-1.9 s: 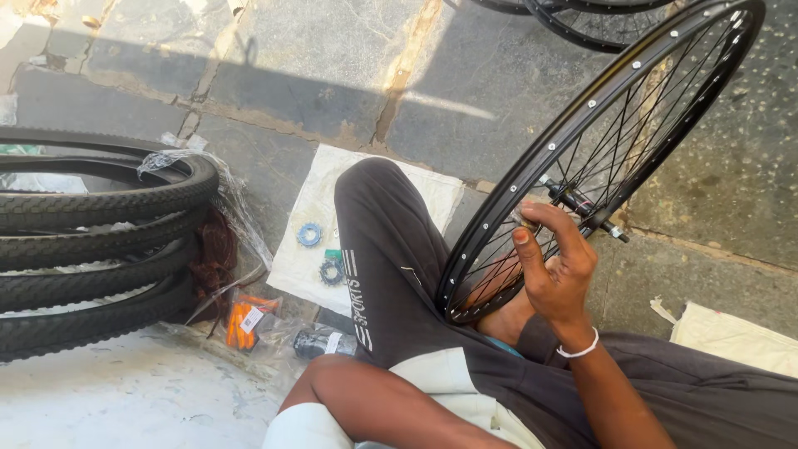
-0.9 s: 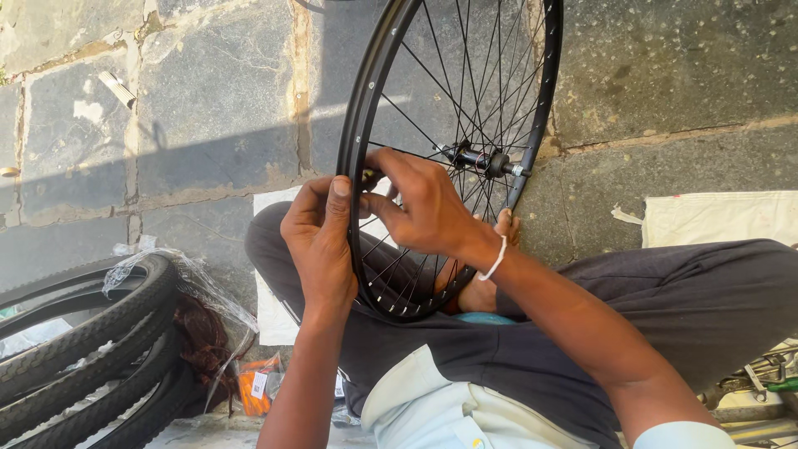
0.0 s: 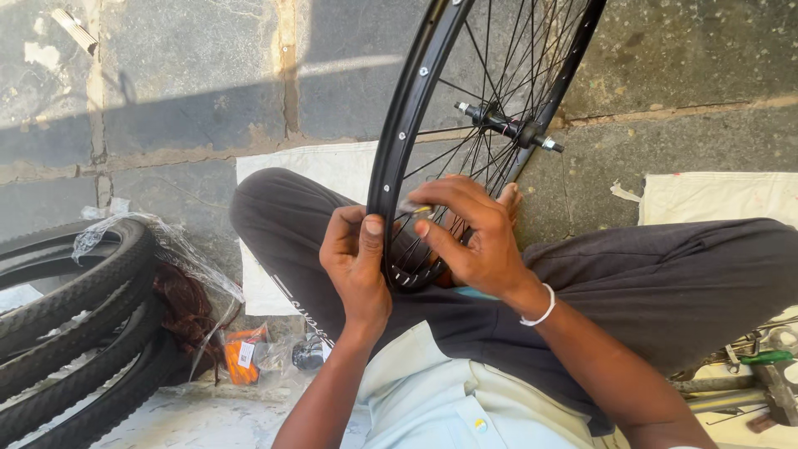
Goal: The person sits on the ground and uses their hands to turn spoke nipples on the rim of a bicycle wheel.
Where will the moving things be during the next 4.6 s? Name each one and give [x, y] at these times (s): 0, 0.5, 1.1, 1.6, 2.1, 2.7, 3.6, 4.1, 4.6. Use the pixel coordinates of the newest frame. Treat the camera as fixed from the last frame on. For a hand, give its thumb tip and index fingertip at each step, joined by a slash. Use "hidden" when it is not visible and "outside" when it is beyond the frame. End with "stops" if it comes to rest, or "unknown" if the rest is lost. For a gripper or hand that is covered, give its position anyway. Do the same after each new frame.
small round metal spoke wrench: [416, 207] [391, 213] [382, 212] [412, 174] [380, 178] [387, 195] [398, 176] [403, 166] [425, 189]
left hand: [374, 221]/[382, 225] [365, 213]/[377, 212] [350, 176]/[361, 185] [350, 177]/[356, 166] [347, 183]/[354, 185] [357, 183]/[373, 187] [370, 182]/[344, 145] [363, 175]/[367, 170] [371, 207]/[374, 227]
right hand: [415, 227]/[416, 188] [394, 220]/[392, 206] [378, 234]/[388, 208] [405, 194]/[420, 164] [388, 202]/[351, 173] [388, 198]/[394, 178] [379, 189]/[377, 159] [407, 177]/[410, 153] [415, 207]/[418, 173]

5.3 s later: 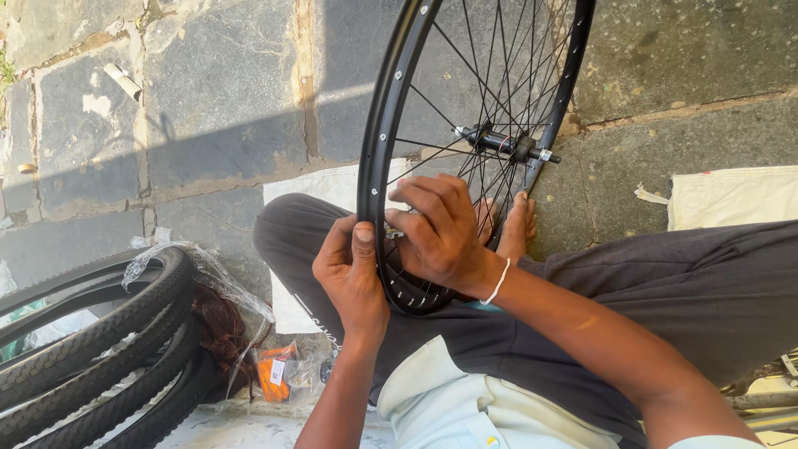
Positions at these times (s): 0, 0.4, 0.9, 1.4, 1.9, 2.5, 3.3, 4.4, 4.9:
small round metal spoke wrench: [393, 229] [399, 219] [402, 217] [405, 214] [396, 219] [416, 197] [381, 232] [394, 233] [412, 209]
left hand: [364, 226]/[379, 222] [355, 221]/[376, 211] [358, 226]/[350, 209] [369, 224]/[372, 214] [367, 224]/[378, 223] [359, 197]/[376, 202] [357, 233]/[366, 224] [365, 235]/[379, 232] [354, 229]/[374, 248]
right hand: [396, 220]/[391, 208] [401, 239]/[397, 201] [404, 224]/[389, 209] [407, 234]/[402, 198] [393, 227]/[389, 202] [404, 222]/[418, 195] [391, 229]/[385, 214] [394, 232]/[389, 216] [410, 232]/[420, 199]

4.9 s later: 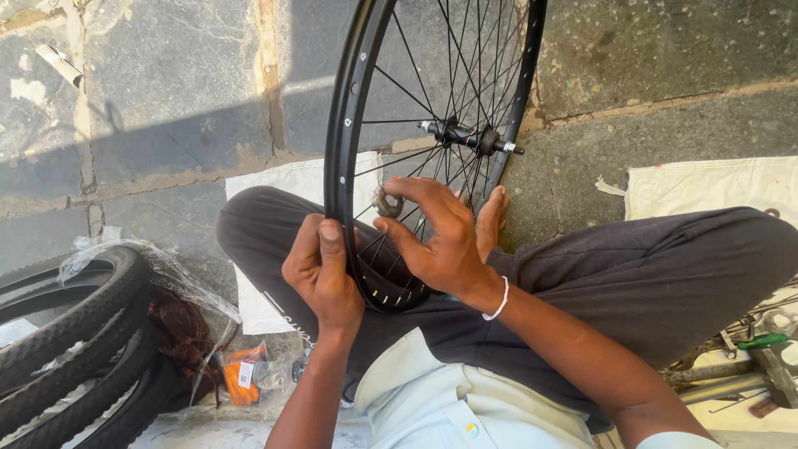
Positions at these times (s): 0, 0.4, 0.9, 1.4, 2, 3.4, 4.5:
small round metal spoke wrench: [388, 202] [364, 229] [360, 231] [367, 225] hidden [352, 231] [375, 224]
left hand: [329, 223]/[349, 242] [337, 238]/[349, 237] [332, 234]/[347, 233] [342, 228]/[358, 222] [340, 227]/[312, 198] [331, 233]/[337, 233] [344, 238]/[351, 230]
right hand: [386, 226]/[395, 192] [369, 256]/[350, 206] [362, 240]/[362, 217] [387, 245]/[389, 217] [361, 230]/[349, 207] [358, 248]/[352, 216] [382, 256]/[369, 211]

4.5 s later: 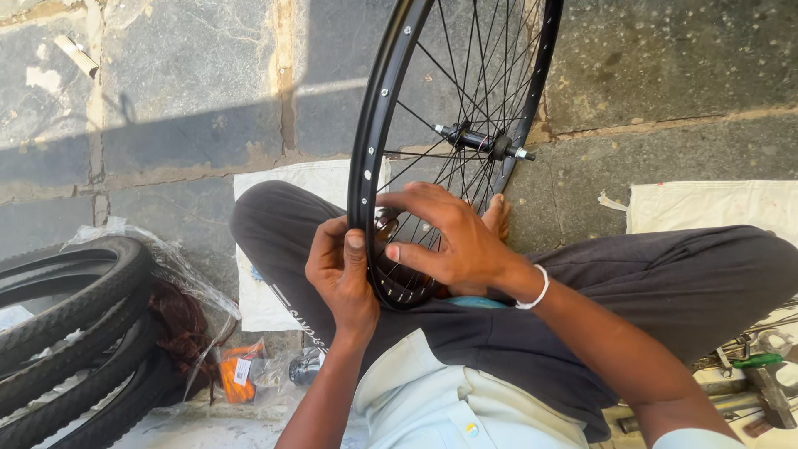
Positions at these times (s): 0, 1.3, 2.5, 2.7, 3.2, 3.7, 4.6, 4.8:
small round metal spoke wrench: [385, 222] [379, 192] [392, 189] [419, 192] [382, 230] [386, 218] [395, 221] [386, 215]
left hand: [354, 234]/[361, 227] [340, 209]/[357, 224] [323, 166]/[351, 186] [354, 204]/[374, 226] [357, 227]/[366, 227] [360, 223]/[374, 218] [360, 227]/[364, 215] [347, 220]/[356, 210]
right hand: [390, 254]/[379, 210] [375, 217]/[375, 176] [384, 205]/[394, 184] [414, 211]/[421, 186] [385, 230]/[381, 206] [388, 239]/[398, 228] [401, 221]/[402, 202] [390, 223]/[389, 203]

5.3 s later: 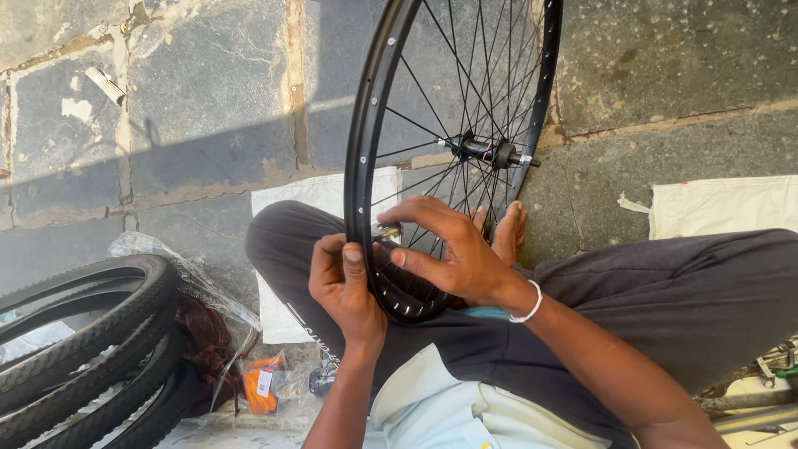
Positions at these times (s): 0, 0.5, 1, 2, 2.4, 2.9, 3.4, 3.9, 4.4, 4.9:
small round metal spoke wrench: [388, 231] [376, 238] [416, 211] [375, 249] [403, 211] [375, 217] [384, 228] [389, 214] [390, 226] [415, 230]
left hand: [353, 246]/[366, 247] [351, 244]/[361, 241] [343, 198]/[374, 218] [349, 240]/[368, 247] [340, 207]/[368, 229] [344, 224]/[354, 217] [356, 222]/[364, 215] [337, 218]/[362, 213] [343, 176]/[377, 192] [383, 238]/[401, 250]
right hand: [393, 256]/[385, 213] [374, 250]/[372, 223] [408, 232]/[421, 207] [381, 260]/[375, 223] [398, 235]/[408, 212] [381, 243]/[357, 192] [383, 228]/[381, 210] [400, 228]/[383, 195] [397, 232]/[396, 216] [420, 234]/[417, 209]

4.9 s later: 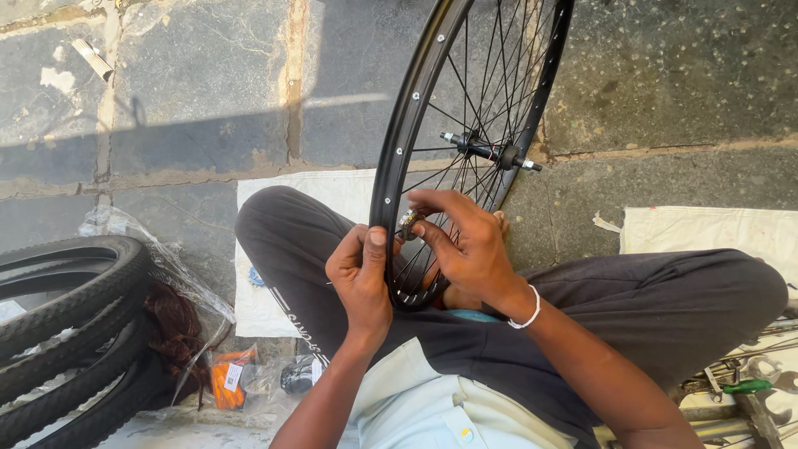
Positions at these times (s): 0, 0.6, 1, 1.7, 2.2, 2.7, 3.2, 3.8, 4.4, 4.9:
small round metal spoke wrench: [408, 223] [389, 226] [397, 225] [401, 225] [398, 217] [398, 219] [399, 221] [390, 217] [384, 200] [373, 211]
left hand: [376, 228]/[391, 242] [361, 230]/[372, 236] [370, 219]/[378, 214] [376, 219]/[386, 215] [378, 224]/[391, 214] [379, 220]/[387, 221] [372, 219]/[382, 230] [361, 175]/[378, 202] [342, 208]/[352, 213] [349, 211]/[357, 211]
right hand: [412, 228]/[411, 203] [388, 249]/[388, 215] [394, 237]/[405, 219] [394, 235]/[404, 222] [405, 232]/[403, 219] [403, 226]/[404, 209] [400, 245]/[397, 209] [387, 236]/[396, 212] [385, 222]/[381, 186] [373, 218]/[378, 195]

